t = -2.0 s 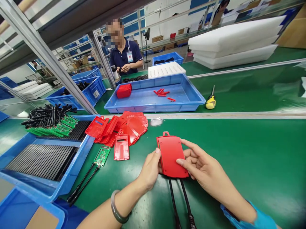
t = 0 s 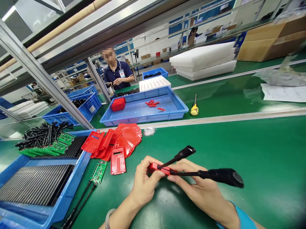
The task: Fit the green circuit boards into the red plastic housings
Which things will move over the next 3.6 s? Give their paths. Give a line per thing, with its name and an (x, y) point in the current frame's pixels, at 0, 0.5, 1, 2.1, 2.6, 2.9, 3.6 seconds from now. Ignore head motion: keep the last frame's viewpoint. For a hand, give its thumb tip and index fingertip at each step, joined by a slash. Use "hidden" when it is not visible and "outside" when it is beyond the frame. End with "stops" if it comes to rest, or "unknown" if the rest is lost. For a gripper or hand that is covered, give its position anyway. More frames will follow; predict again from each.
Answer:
red plastic housing with hanging loop: (159, 169) (159, 169) (159, 174) (163, 187) (160, 180) (158, 171) (157, 175)
red plastic back cover: (158, 170) (158, 173) (159, 178) (162, 192) (159, 182) (159, 170) (158, 175)
left hand: (164, 170)/(162, 169) (162, 167)/(161, 166) (163, 172)/(157, 172) (168, 184)/(159, 182) (169, 187)/(164, 179) (168, 182)/(173, 190) (153, 163)/(156, 158)
right hand: (170, 176)/(168, 171) (172, 174)/(171, 174) (168, 181)/(168, 171) (174, 185)/(173, 188) (171, 182)/(168, 179) (173, 166)/(164, 178) (168, 172)/(160, 171)

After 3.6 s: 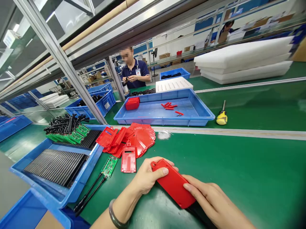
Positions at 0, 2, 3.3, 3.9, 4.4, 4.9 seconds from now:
green circuit board with black cables: (109, 166) hidden (165, 162) (161, 169) (165, 173) (167, 174)
red plastic housing with hanging loop: (129, 159) (129, 159) (161, 167) (157, 168) (164, 171) (166, 173)
left hand: (170, 170)/(173, 165) (129, 184)/(128, 168) (163, 178)/(160, 147) (163, 163)/(164, 155) (169, 168)/(166, 149) (166, 163)/(166, 150)

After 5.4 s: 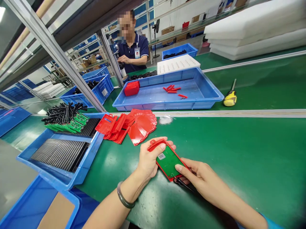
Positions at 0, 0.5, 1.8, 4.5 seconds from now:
green circuit board with black cables: (168, 160) (153, 152) (152, 155) (163, 147)
red plastic housing with hanging loop: (166, 159) (151, 151) (150, 154) (162, 145)
left hand: (166, 144)/(165, 138) (156, 150)/(155, 140) (151, 150)/(152, 142) (170, 150)/(172, 146)
right hand: (174, 164)/(178, 176) (172, 170)/(175, 166) (166, 168)/(171, 187) (171, 162)/(167, 155)

